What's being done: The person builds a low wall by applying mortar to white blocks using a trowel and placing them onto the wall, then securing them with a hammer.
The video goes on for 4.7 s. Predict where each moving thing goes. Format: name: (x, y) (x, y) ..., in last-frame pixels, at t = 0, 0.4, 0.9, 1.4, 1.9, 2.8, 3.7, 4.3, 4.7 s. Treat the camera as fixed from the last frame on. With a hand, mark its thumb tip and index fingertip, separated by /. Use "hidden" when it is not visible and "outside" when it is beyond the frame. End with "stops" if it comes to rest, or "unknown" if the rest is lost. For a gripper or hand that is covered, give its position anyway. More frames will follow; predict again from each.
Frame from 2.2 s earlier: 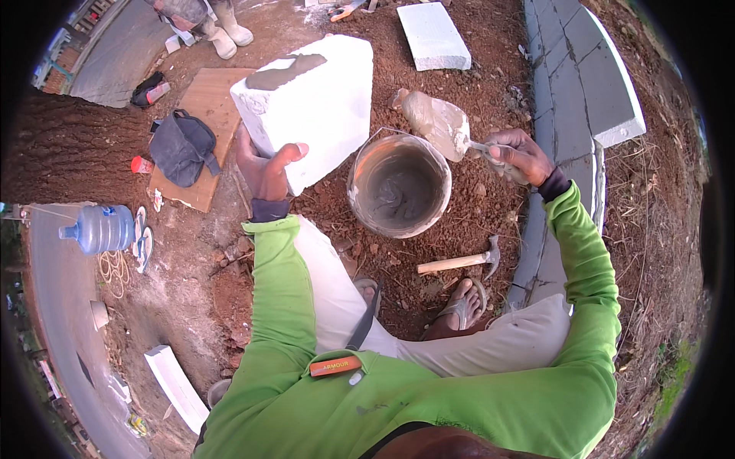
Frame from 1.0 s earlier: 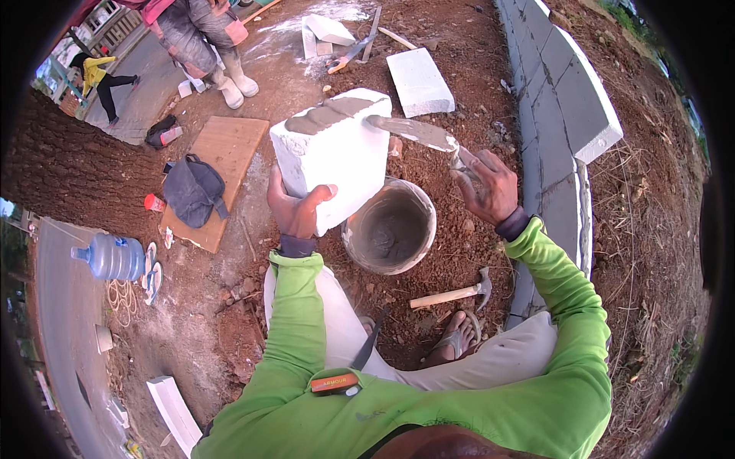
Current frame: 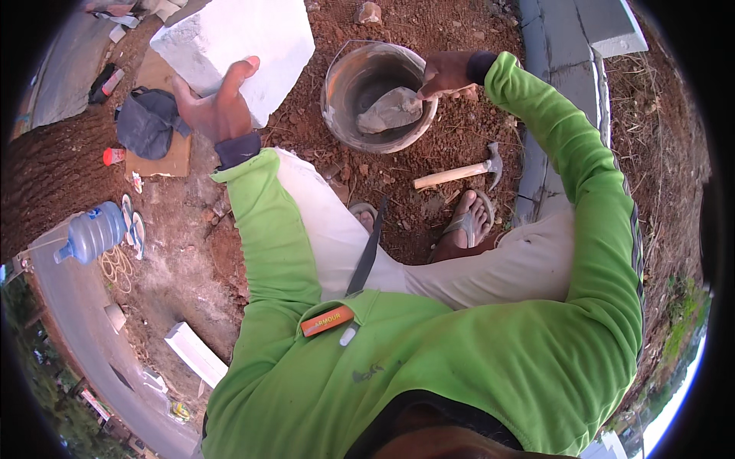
white block with a rough cut end: (241, 46) (258, 29) (314, 14) (311, 12) (315, 11) (278, 12) outside hidden hidden
mortar trowel: (397, 108) (425, 33) outside outside outside (436, 66) (423, 107) stops
left hand: (248, 59)/(209, 51) (261, 63)/(218, 46) (310, 57)/(262, 24) (316, 51)/(271, 23) (327, 43)/(283, 21) (273, 47)/(236, 31) (532, 34)/outside unknown
right hand: (421, 97)/(441, 99) (484, 54)/(469, 64) (468, 12)/outside (457, 5)/outside (411, 25)/outside (455, 96)/(453, 75) (560, 66)/(609, 34) unknown

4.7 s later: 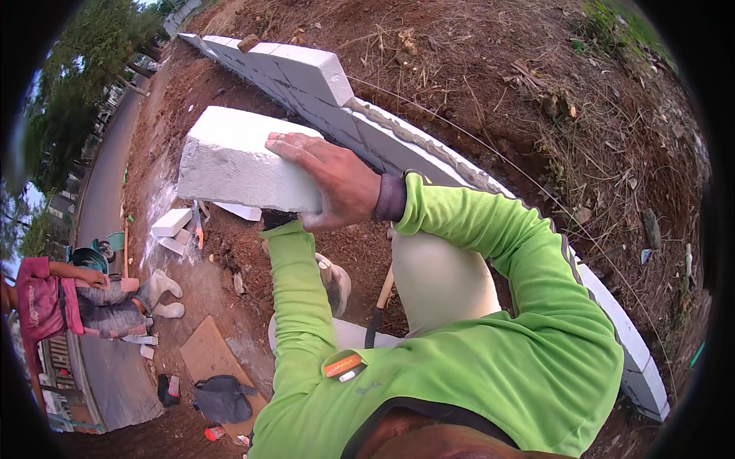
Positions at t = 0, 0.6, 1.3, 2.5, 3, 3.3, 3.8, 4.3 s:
white block with a rough cut end: (248, 161) (340, 10) (383, 78) (370, 95) (373, 104) (371, 99) (368, 93) (366, 93)
left hand: (241, 164)/(258, 140) (286, 73)/(275, 65) (338, 264)/(331, 245) (345, 252)/(337, 238) (347, 252)/(341, 240) (359, 238)/(357, 226) (352, 250)/(347, 236) (359, 247)/(355, 232)
right hand: (308, 210)/(276, 140) (373, 53)/(406, 5) (381, 64)/(402, 58) (358, 81)/(365, 58) (353, 85)/(357, 55) (351, 80)/(355, 51) (368, 75)/(359, 64) (363, 78)/(353, 67)

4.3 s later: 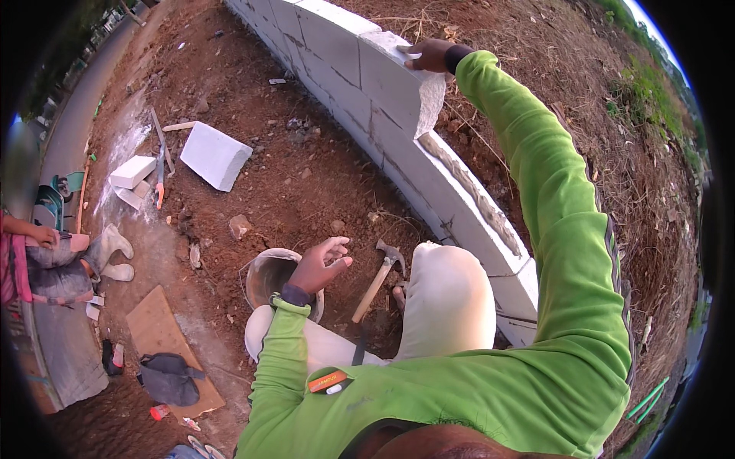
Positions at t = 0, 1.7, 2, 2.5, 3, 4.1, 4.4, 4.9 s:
white block with a rough cut end: (401, 83) (407, 83) (418, 87) stops
claw hammer with wooden handle: (377, 282) (503, 55) (514, 46) (490, 135) (469, 123) (468, 114) (468, 118) (488, 43)
left hand: (350, 262)/(346, 241) (400, 107)/(381, 103) (415, 51)/(392, 64) (414, 59)/(389, 69) (410, 56)/(390, 73) (409, 60)/(373, 64) (411, 62)/(374, 64) (411, 60)/(380, 72)
right hand: (404, 65)/(394, 47) outside (536, 69)/(538, 56) (516, 129)/(511, 117) (481, 115)/(481, 94) (481, 112)/(487, 94) (480, 116)/(486, 100) (507, 59)/(504, 80)

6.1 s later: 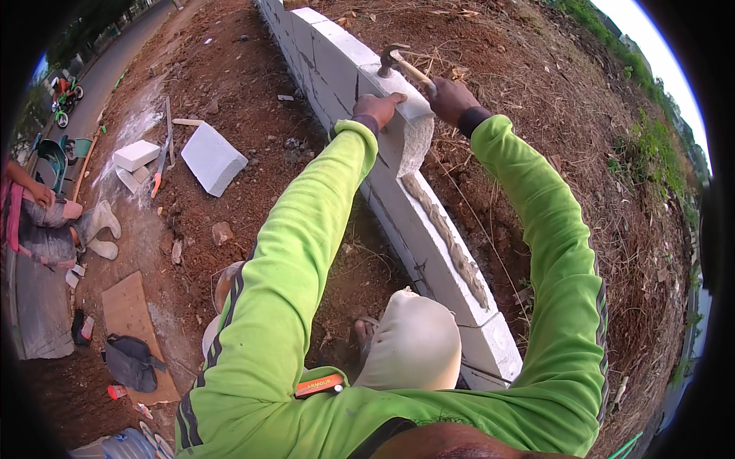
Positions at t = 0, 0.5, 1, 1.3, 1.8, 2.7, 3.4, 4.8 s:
mortar trowel: hidden hidden hidden (269, 296) (269, 296) (284, 294) (305, 284) (356, 158)
claw hammer with wooden handle: (411, 71) (408, 66) (339, 153) (328, 258) (344, 284) (351, 293) stops
mortar bucket: (229, 287) (229, 287) (229, 287) (229, 287) (229, 287) (273, 290) (272, 281) (262, 288)
left hand: (404, 96)/(382, 107) (404, 95)/(382, 105) (295, 202)/(292, 197) (222, 258)/(220, 251) (211, 275)/(205, 272) (237, 272)/(238, 277) (233, 261)/(234, 267) (219, 265)/(218, 277)
right hand: (425, 86)/(434, 96) (422, 81)/(432, 92) (328, 186)/(338, 183) (334, 272)/(341, 269) (344, 277)/(350, 269) (311, 289)/(309, 281) (356, 289)/(340, 280) (350, 176)/(361, 165)

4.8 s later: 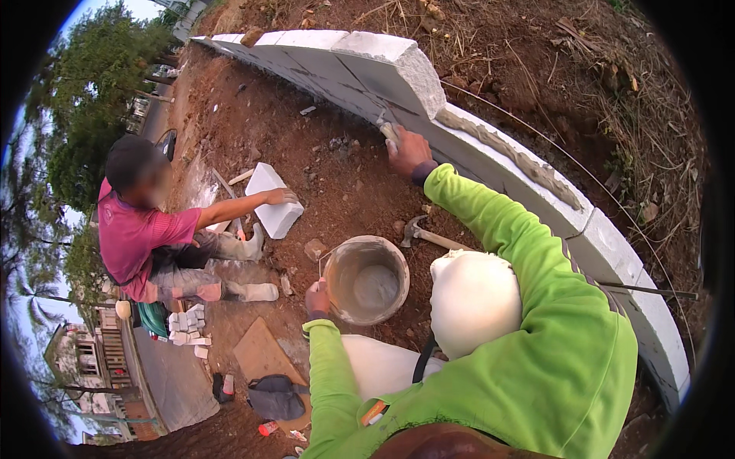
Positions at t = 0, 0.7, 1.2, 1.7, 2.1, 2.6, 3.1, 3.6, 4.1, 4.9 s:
mortar trowel: (386, 124) (407, 132) (400, 240) (385, 251) (407, 231) (402, 205) (405, 205) (405, 207) (352, 242) (360, 285)
mortar bucket: (366, 280) (371, 281) (382, 275) (368, 301) stops
white rectangular block: (273, 201) (273, 201) (273, 201) (273, 201) (312, 240) (289, 256) (281, 258) (281, 266) (282, 265) (290, 284)
left hand: (322, 278)/(326, 289) (325, 275)/(332, 284) (335, 272)/(345, 267) (330, 289)/(323, 293) (304, 267)/(288, 241) (276, 252)/(281, 229) (319, 242)/(316, 226) (290, 245)/(258, 216) (276, 277)/(247, 253) (285, 275)/(258, 270)
right hand: (390, 143)/(395, 127) (422, 170)/(427, 160) (429, 262)/(431, 251) (424, 270)/(430, 263) (445, 263)/(445, 254) (438, 248)/(437, 239) (443, 244)/(441, 238) (442, 243)/(443, 238) (394, 253)/(391, 240) (371, 273)/(368, 264)

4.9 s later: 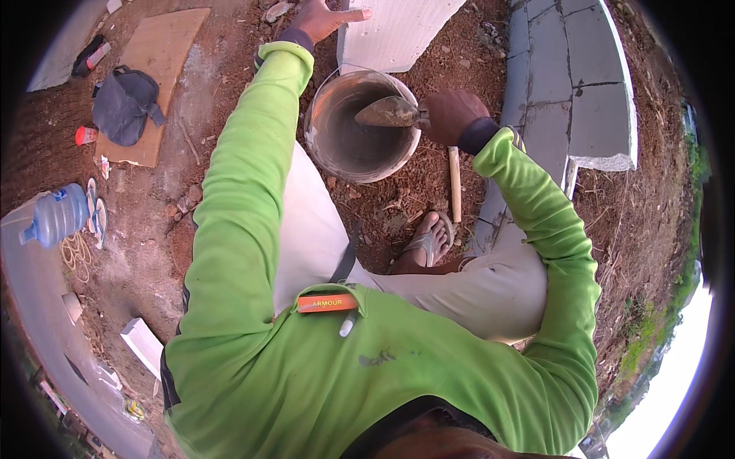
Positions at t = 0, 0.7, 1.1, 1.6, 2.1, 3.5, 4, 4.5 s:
mortar trowel: (396, 114) (423, 118) (452, 151) (403, 190) (450, 131) outside outside outside
mortar bucket: (363, 126) (380, 131) (420, 148) (430, 152) (443, 157) (371, 129) stops
white rectangular block: (390, 30) (399, 52) (399, 52) (399, 52) (399, 52) (387, 16) stops
left hand: (371, 12)/outside (349, 102)/(342, 100) (409, 113)/(394, 113) (407, 114)/(394, 117) (425, 117)/(407, 120) (354, 14)/outside (356, 18)/outside (356, 14)/outside
right hand: (424, 125)/(425, 114) (458, 135)/(463, 132) (477, 179)/(476, 173) (432, 205)/(429, 206) (468, 155)/(469, 152) (456, 18)/outside (484, 33)/(477, 5) (498, 19)/outside

